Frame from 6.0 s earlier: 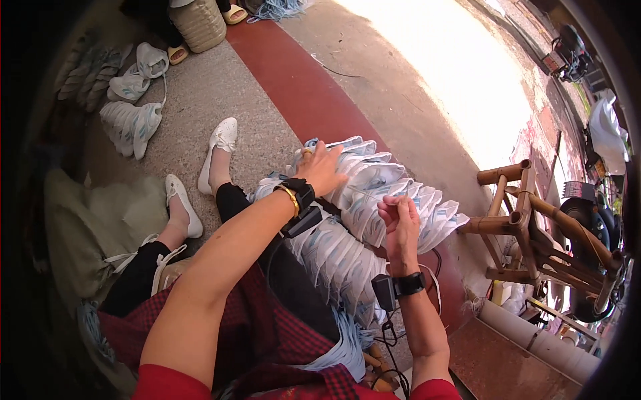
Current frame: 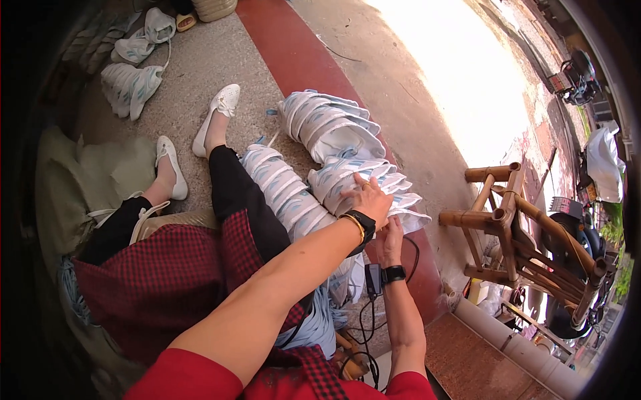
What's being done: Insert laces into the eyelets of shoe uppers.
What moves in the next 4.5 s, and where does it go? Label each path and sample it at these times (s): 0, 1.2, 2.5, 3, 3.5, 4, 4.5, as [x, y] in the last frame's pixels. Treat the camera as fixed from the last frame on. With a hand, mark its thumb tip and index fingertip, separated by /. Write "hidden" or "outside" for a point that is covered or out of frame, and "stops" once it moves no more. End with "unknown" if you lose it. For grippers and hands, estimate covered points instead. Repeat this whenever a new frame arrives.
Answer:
stack of white and blue shoe uppers: [349, 160] [350, 165] [349, 151] [340, 168] [335, 164] [338, 167] [340, 160]
stack of white and blue shoe uppers: [295, 205] [295, 205] [295, 205] [295, 205] [301, 218] [307, 226] [304, 212]
left hand: [381, 220]/[381, 199] [344, 151]/[331, 148] [308, 131]/[300, 94] [287, 146]/[293, 115] [267, 151]/[246, 129] [271, 168]/[260, 149] [404, 242]/[394, 240]

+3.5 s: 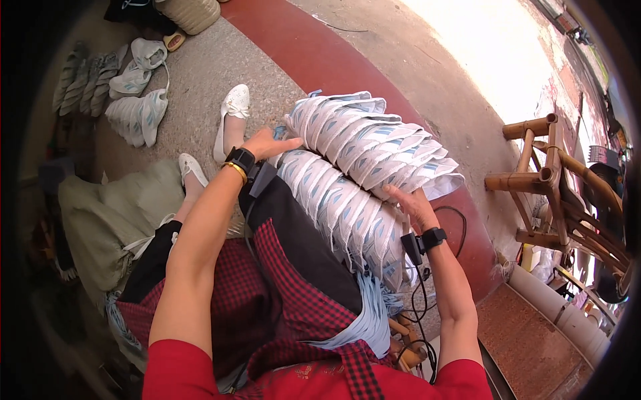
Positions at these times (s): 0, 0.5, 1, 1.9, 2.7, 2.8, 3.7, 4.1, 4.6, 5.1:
white lace: hidden hidden [475, 217] [447, 227] [472, 229] [467, 222] [437, 211] [436, 208] [411, 237] [439, 222]
left hand: [296, 145]/[269, 127] [303, 163]/[288, 145] [457, 220]/[446, 219] [437, 212]/[435, 210] [424, 200]/[419, 201] [427, 212]/[421, 212] [468, 240]/[452, 246] [450, 202]/[433, 211] [417, 207]/[411, 210] [424, 202]/[416, 201]
right hand: [385, 189]/[397, 173] [404, 188]/[404, 185] [509, 212]/[497, 211] [474, 221]/[473, 234] [517, 226]/[512, 237] [510, 211]/[504, 224] [378, 214]/[400, 208] [415, 216]/[415, 213] [427, 234]/[420, 238] [451, 238]/[444, 249]

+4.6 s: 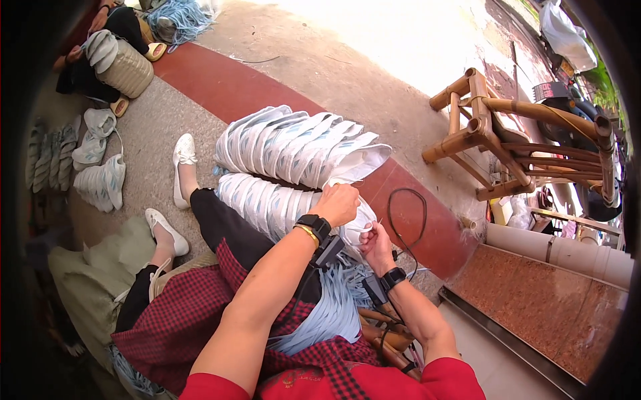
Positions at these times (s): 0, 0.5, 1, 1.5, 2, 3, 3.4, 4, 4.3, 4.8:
white lace: [359, 228] [379, 206] [358, 187] [363, 186] [359, 206] [365, 175] [372, 168] [370, 194] [385, 192] [390, 215]
left hand: [353, 198]/[349, 203] [358, 193]/[351, 194] [355, 200]/[354, 202] [356, 188]/[356, 183] [338, 165]/[335, 171] [356, 171]/[353, 178] [340, 190]/[344, 187] [345, 192]/[345, 192] [362, 193]/[358, 192] [342, 198]/[346, 196]
right hand: [375, 221]/[369, 226] [398, 217]/[394, 230] [362, 188]/[350, 183] [360, 191]/[354, 191] [371, 216]/[374, 220] [350, 188]/[344, 190] [389, 182]/[379, 181] [410, 172]/[403, 174] [417, 169]/[416, 172] [410, 218]/[410, 221]

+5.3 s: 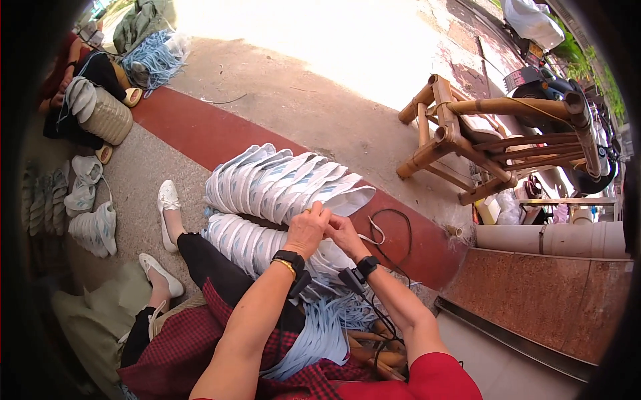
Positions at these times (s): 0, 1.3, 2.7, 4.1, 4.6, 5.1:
stack of white and blue shoe uppers: [285, 184] [282, 187] [279, 163] [368, 106] stops
stack of white and blue shoe uppers: [265, 250] [267, 250] [273, 252] [321, 147] stops
white lace: [369, 236] [333, 217] [278, 168] hidden hidden hidden
left hand: [323, 224]/[323, 219] [314, 215]/[317, 213] [113, 290]/[118, 272] [132, 296]/[136, 278] [103, 399]/[103, 381] outside
right hand: [321, 224]/[315, 219] [344, 205]/[344, 223] [269, 174]/[274, 176] [427, 326]/[430, 321] [373, 319]/[376, 321] [327, 262]/[327, 258]

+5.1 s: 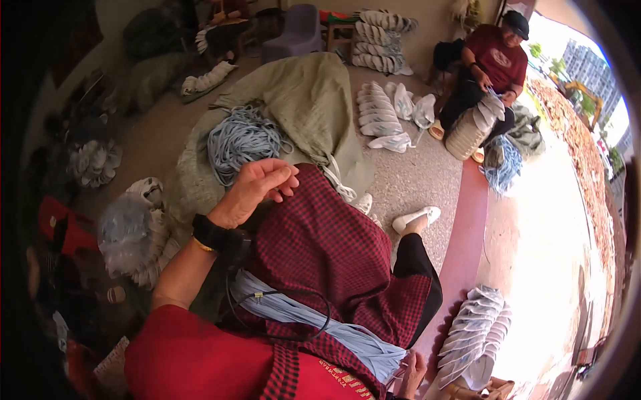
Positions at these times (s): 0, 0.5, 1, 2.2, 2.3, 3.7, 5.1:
tangled pile of light blue laces: [243, 142] [243, 142] [243, 142] [253, 123] [250, 113] [223, 124] [223, 124]
large green woven sack: [280, 120] [280, 120] [280, 120] [280, 120] [280, 120] [248, 155] [237, 169]
left hand: [288, 169]/[296, 175] [233, 198]/[240, 200] [231, 213]/[233, 206] [240, 123]/[238, 105] [236, 113]/[233, 97] [224, 178]/[218, 162] [226, 172]/[223, 149]
right hand: [414, 352]/[410, 350] [428, 346]/[430, 341] [390, 280]/[389, 264] [377, 192]/[376, 195] [376, 188]/[375, 191] [267, 178]/[259, 148] [283, 156]/[285, 136]

